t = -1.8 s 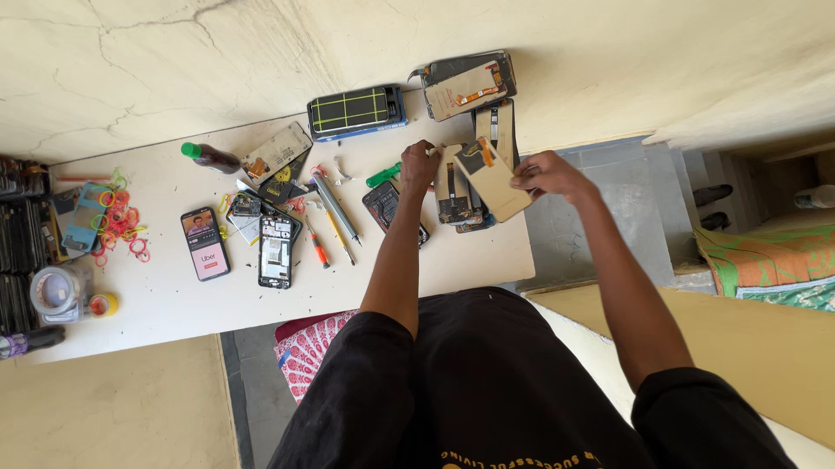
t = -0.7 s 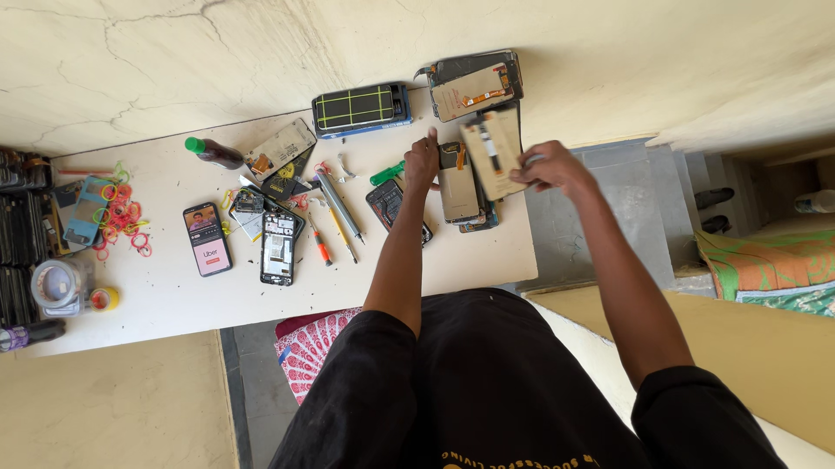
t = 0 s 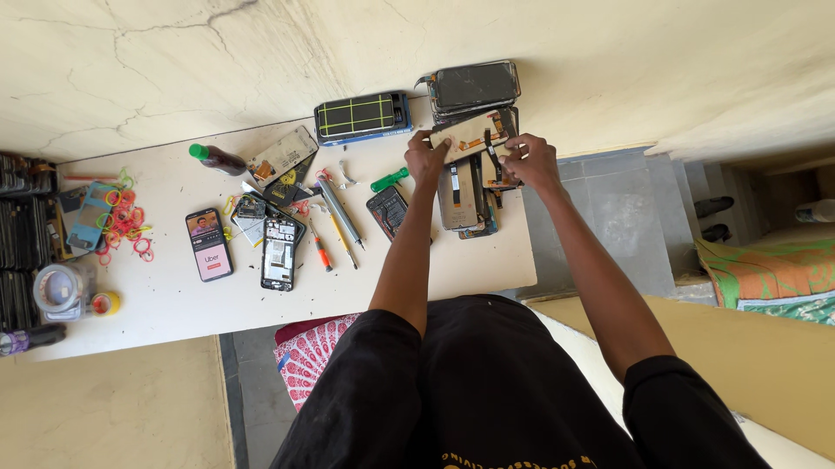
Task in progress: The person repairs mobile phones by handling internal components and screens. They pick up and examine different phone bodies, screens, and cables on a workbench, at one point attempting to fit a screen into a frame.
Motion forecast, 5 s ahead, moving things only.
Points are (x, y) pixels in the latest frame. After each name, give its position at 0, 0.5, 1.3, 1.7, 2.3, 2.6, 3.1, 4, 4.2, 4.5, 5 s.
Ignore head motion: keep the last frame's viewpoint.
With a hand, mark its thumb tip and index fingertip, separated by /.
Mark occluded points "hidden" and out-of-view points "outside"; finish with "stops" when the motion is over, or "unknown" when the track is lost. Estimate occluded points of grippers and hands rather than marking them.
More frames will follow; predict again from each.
tan-backed screen with copper connectors: (470, 135) (448, 129) (451, 120) (457, 138) (456, 178) (459, 180) (458, 180) hidden hidden hidden hidden
beige-backed screen with curved black cable: (501, 141) (501, 141) (501, 141) (501, 141) (501, 144) (507, 145) (473, 200) hidden hidden hidden hidden
beige-backed screen with bent orange cable: hidden hidden hidden hidden hidden hidden (502, 146) (458, 196) (460, 194) (468, 188) (466, 189)
gold-backed screen with black cable and white label: hidden hidden hidden hidden hidden hidden hidden (495, 145) (494, 144) (496, 143) (522, 131)
left hand: (448, 144)/(432, 137) (417, 130)/(418, 127) (408, 103)/(454, 92) (426, 102)/(450, 97) (448, 149)/(432, 141) (454, 146)/(430, 133) (478, 161)/(436, 140) (470, 168)/(451, 144) (469, 169)/(451, 142) (468, 154)/(454, 139) (467, 167)/(457, 141)
right hand: (502, 161)/(508, 148) (513, 128)/(520, 126) (465, 166)/(468, 150) (494, 147)/(495, 144) (516, 168)/(524, 158) (526, 162)/(533, 158) (509, 161)/(531, 148) (507, 167)/(510, 163) (500, 163)/(519, 149) (488, 162)/(524, 138) (535, 145)/(533, 125)

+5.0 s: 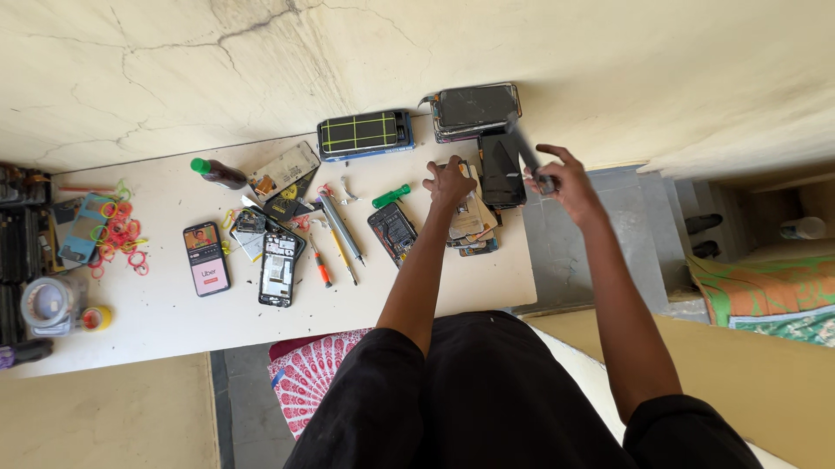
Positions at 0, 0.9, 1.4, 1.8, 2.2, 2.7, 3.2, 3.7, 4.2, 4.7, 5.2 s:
gold-backed screen with black cable and white label: (527, 154) (463, 212) (456, 220) (463, 223) (496, 241) stops
white-backed screen with long orange cable: (501, 167) (501, 167) (501, 167) (501, 167) (501, 167) (501, 167) (513, 156) (539, 157) (526, 157) (532, 143) (515, 153)
black-backed screen with copper connector: hidden hidden hidden hidden hidden hidden hidden hidden (518, 159) (462, 155) (460, 158)
left hand: (471, 187)/(460, 161) (459, 162)/(419, 174) (456, 182)/(446, 185) (462, 177)/(443, 182) (469, 170)/(440, 161) (473, 151)/(472, 150) (482, 144)/(481, 144) (506, 145)/(503, 140) (525, 151)/(499, 113) (453, 144)/(458, 109) (446, 120)/(469, 117)
right hand: (540, 168)/(537, 147) (492, 229)/(509, 234) (465, 241)/(486, 241) (454, 241)/(475, 240) (500, 191)/(536, 172) (491, 181)/(535, 146) (500, 182)/(527, 145) (549, 160)/(543, 149) (534, 175)/(525, 151) (550, 158)/(523, 134) (548, 147)/(507, 145)

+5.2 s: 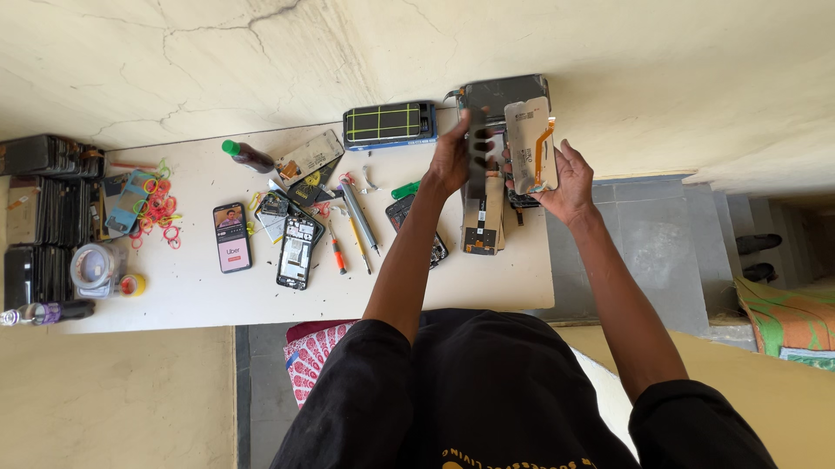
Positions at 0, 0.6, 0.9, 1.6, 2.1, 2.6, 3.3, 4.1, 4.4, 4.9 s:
white-backed screen with long orange cable: (531, 146) (534, 153) (522, 149) (507, 151) (489, 197) hidden hidden hidden hidden hidden
black-backed screen with copper connector: (478, 150) (499, 148) (495, 150) (488, 155) (466, 185) (479, 192) hidden hidden hidden hidden
dark grey screen with orange cable: hidden hidden hidden hidden (517, 168) (516, 159) (481, 176) (483, 188) (484, 198) (480, 200)
gold-backed screen with orange cable and black end: hidden hidden hidden hidden hidden hidden (519, 147) (521, 150) (521, 154) (537, 159)
left hand: (465, 110)/(490, 109) (484, 140)/(481, 120) (482, 137)/(485, 121) (487, 136)/(479, 133) (465, 162)/(450, 156) (473, 173)/(452, 163) (482, 154)/(468, 133) (503, 165)/(456, 150) (505, 192)/(467, 149) (502, 225)/(490, 166)
right hand: (565, 142)/(524, 138) (553, 151)/(535, 148) (526, 150)/(513, 150) (503, 161)/(494, 152) (511, 185)/(546, 162) (503, 191)/(541, 159) (493, 183)/(506, 160) (513, 186)/(528, 156) (509, 193)/(531, 153) (546, 173)/(547, 142)

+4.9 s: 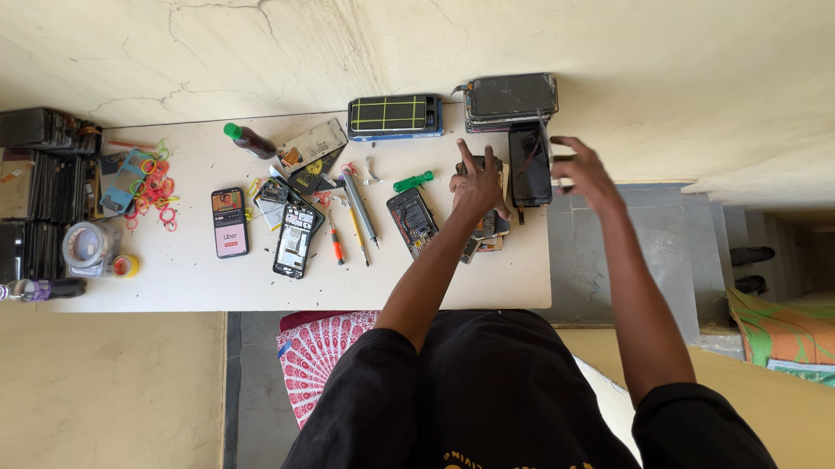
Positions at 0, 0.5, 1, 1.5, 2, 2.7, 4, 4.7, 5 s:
gold-backed screen with orange cable and black end: (544, 159) (552, 149) (529, 165) (488, 183) (391, 172) (341, 198) (429, 159) stops
black phone frame with silver plate: (292, 242) (292, 242) (292, 242) (292, 242) (292, 242) (286, 214) (425, 160) (424, 166) (423, 157)
left hand: (505, 224)/(495, 165) (514, 186)/(487, 151) (512, 196)/(466, 136) (461, 143)/(464, 141) (368, 177)/(373, 176) (291, 219)/(252, 197) (397, 132)/(418, 112) (432, 137)/(426, 112) (445, 136)/(417, 110)
right hand: (552, 174)/(555, 143) (573, 147)/(546, 142) (541, 168)/(537, 160) (495, 197)/(484, 168) (390, 194)/(381, 151) (347, 189)/(338, 183) (419, 171)/(439, 144) (423, 175)/(435, 144) (427, 162)/(424, 143)

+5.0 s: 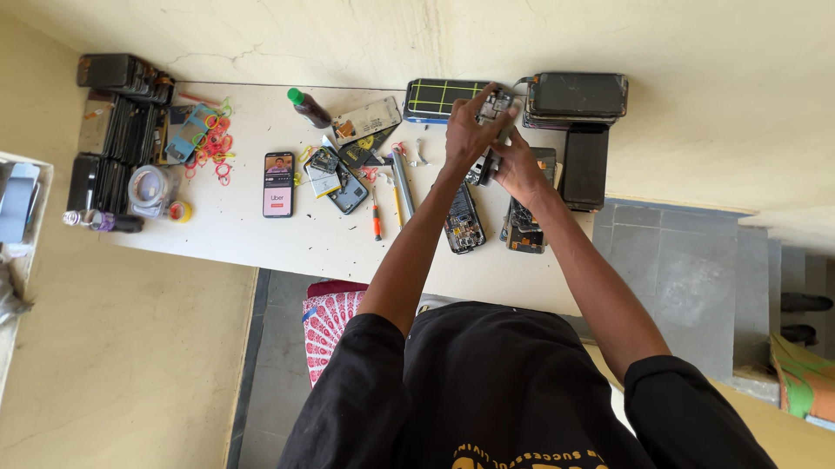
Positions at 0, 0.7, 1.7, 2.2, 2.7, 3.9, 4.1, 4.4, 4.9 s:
gold-backed screen with orange cable and black end: (498, 141) (459, 155) (476, 140) (412, 166) (371, 164) (326, 159) (325, 158) (329, 157) (339, 168)
black phone frame with silver plate: (489, 133) (449, 153) (360, 171) (318, 243) (291, 235) stops
left hand: (516, 115)/(491, 85) (474, 127)/(449, 119) (388, 149)/(359, 142) (324, 196)/(298, 193) (328, 132)/(374, 134) (298, 127)/(335, 109) (292, 128)/(332, 106) (297, 124)/(340, 110) (318, 127)/(359, 124)
right hand: (494, 138)/(493, 119) (466, 132)/(456, 149) (483, 136)/(476, 129) (415, 162)/(412, 155) (372, 163)/(365, 151) (328, 158)/(323, 148) (329, 155)/(324, 145) (334, 155)/(332, 147) (342, 165)/(350, 149)

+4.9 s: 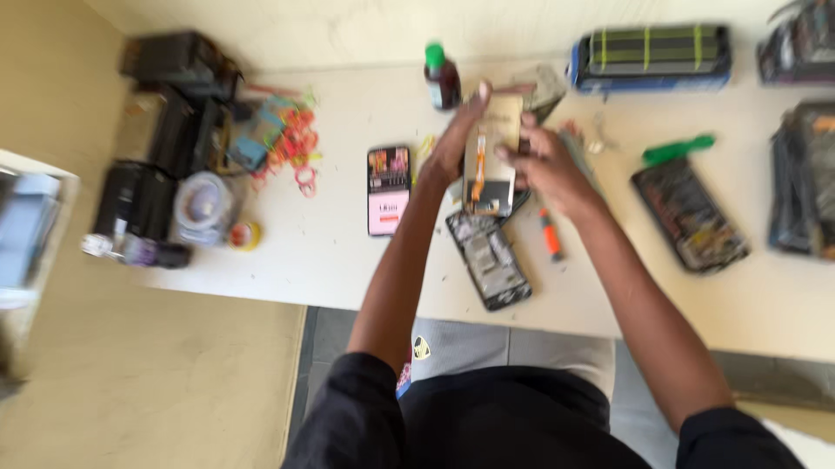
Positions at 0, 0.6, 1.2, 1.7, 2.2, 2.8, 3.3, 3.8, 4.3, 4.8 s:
gold-backed screen with orange cable and black end: (492, 156) (483, 161) (498, 192) (510, 215) (501, 148) (500, 167) (501, 156) (508, 151) (532, 139) (515, 140)
left hand: (484, 79)/(533, 82) (450, 86)/(513, 96) (457, 118)/(515, 137) (467, 147)/(535, 163) (454, 78)/(521, 84) (443, 99)/(520, 95) (437, 100)/(508, 75) (459, 119)/(507, 78) (502, 121)/(495, 91) (469, 103)/(488, 81)
right hand: (496, 152)/(500, 131) (519, 120)/(520, 152) (541, 153)/(530, 185) (557, 191)/(544, 208) (549, 110)/(534, 144) (516, 168)/(514, 161) (535, 147)/(515, 146) (540, 143)/(524, 139) (566, 112)/(495, 151) (575, 99)/(496, 125)

